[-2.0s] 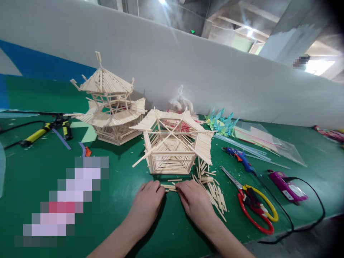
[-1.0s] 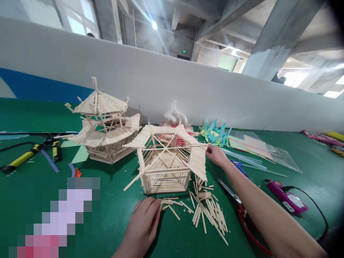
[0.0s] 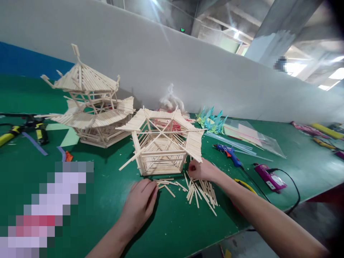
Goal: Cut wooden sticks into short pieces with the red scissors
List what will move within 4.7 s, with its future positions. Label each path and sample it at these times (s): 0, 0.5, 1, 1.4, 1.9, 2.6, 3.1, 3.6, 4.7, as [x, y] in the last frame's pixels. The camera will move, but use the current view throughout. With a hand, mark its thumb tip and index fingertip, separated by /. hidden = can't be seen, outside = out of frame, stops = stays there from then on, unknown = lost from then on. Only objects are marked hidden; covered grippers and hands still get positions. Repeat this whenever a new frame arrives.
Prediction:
long wooden stick: hidden hidden [204, 162] [231, 155] [166, 213] [153, 212] [137, 203] [164, 216] [165, 225]
short wooden stick: hidden hidden hidden [159, 182] [168, 193] [152, 195] [132, 188] [166, 200] [170, 201]
left hand: [157, 190]/[160, 186] [156, 190]/[159, 187] [156, 190]/[159, 187] [150, 188]/[154, 182] [173, 192]/[177, 197] [157, 186]/[156, 193] [141, 182]/[140, 186] [170, 197]/[172, 198] [175, 199]/[176, 210]
right hand: [189, 173]/[191, 172] [187, 169]/[189, 168] [208, 151]/[208, 155] [238, 149]/[235, 147] [175, 192]/[176, 192] [196, 201]/[193, 188] [173, 219]/[172, 241] [173, 200]/[169, 194] [172, 193]/[172, 200]

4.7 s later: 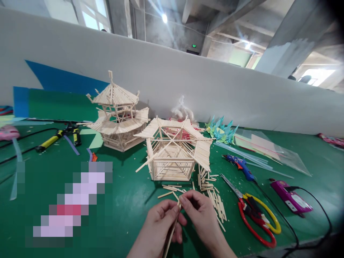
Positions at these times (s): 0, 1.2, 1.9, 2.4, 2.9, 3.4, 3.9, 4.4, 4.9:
long wooden stick: [173, 227] [171, 220] [172, 218] [176, 217] [175, 218] [176, 211] [156, 211] [159, 204] [159, 201]
short wooden stick: [178, 205] [176, 201] [176, 200] [179, 201] [177, 202] [177, 202] [169, 209] [158, 217] [158, 215]
left hand: [183, 203]/[183, 214] [180, 202]/[180, 208] [179, 202]/[179, 209] [179, 205]/[183, 212] [182, 209]/[181, 213] [180, 212]/[177, 222] [161, 207]/[159, 208] [161, 203]/[161, 202] [161, 202]/[160, 200]
right hand: [181, 198]/[180, 204] [178, 201]/[175, 204] [176, 199]/[176, 206] [181, 186]/[182, 193] [180, 187]/[180, 193] [182, 185]/[182, 191] [169, 200]/[171, 208] [160, 204]/[160, 212] [160, 201]/[160, 209]

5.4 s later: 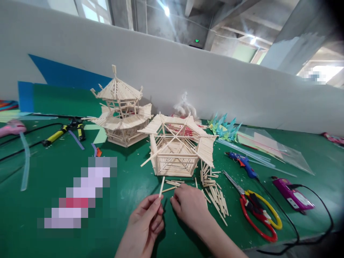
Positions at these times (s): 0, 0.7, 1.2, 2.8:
red and yellow scissors: [251, 203] [251, 203] [249, 201] [197, 219]
long wooden stick: [161, 192] [168, 188] [169, 186] [168, 191]
left hand: [164, 199]/[163, 200] [171, 193]/[169, 197] [171, 192]/[169, 197] [167, 201]/[167, 203]
right hand: [175, 197]/[176, 201] [177, 193]/[180, 197] [262, 207]/[261, 201] [202, 241]/[198, 206]

